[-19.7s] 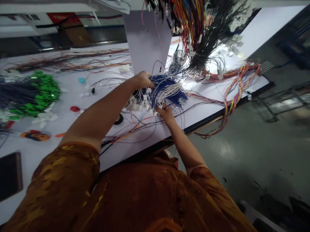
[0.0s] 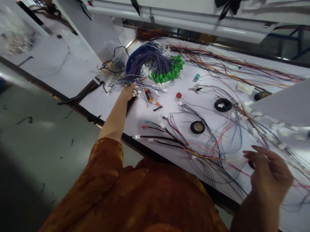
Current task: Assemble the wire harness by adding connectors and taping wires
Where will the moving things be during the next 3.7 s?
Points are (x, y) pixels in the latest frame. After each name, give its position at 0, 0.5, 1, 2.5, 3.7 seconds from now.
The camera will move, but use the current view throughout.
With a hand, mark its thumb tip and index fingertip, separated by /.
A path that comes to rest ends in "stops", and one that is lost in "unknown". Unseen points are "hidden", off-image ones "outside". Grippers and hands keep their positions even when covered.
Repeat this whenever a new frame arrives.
black smartphone: (130, 104) (130, 101) (121, 110) (121, 110) hidden
single thin wire with white connector: hidden (235, 165) (223, 148) (256, 118) (211, 116)
left hand: (134, 78)/(136, 82) (132, 107)/(121, 99) unknown
right hand: (255, 153)/(256, 148) (247, 167)/(244, 164) (219, 147)/(218, 141) outside/(274, 100) (234, 112)/(229, 115)

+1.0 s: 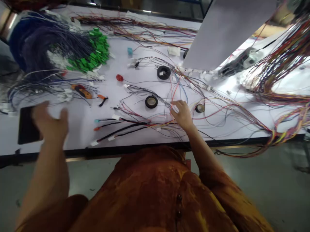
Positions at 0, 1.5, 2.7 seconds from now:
single thin wire with white connector: (174, 108) (176, 70) (146, 84)
right hand: (171, 109)/(170, 105) (194, 23)/(180, 48) (159, 71)/(159, 77)

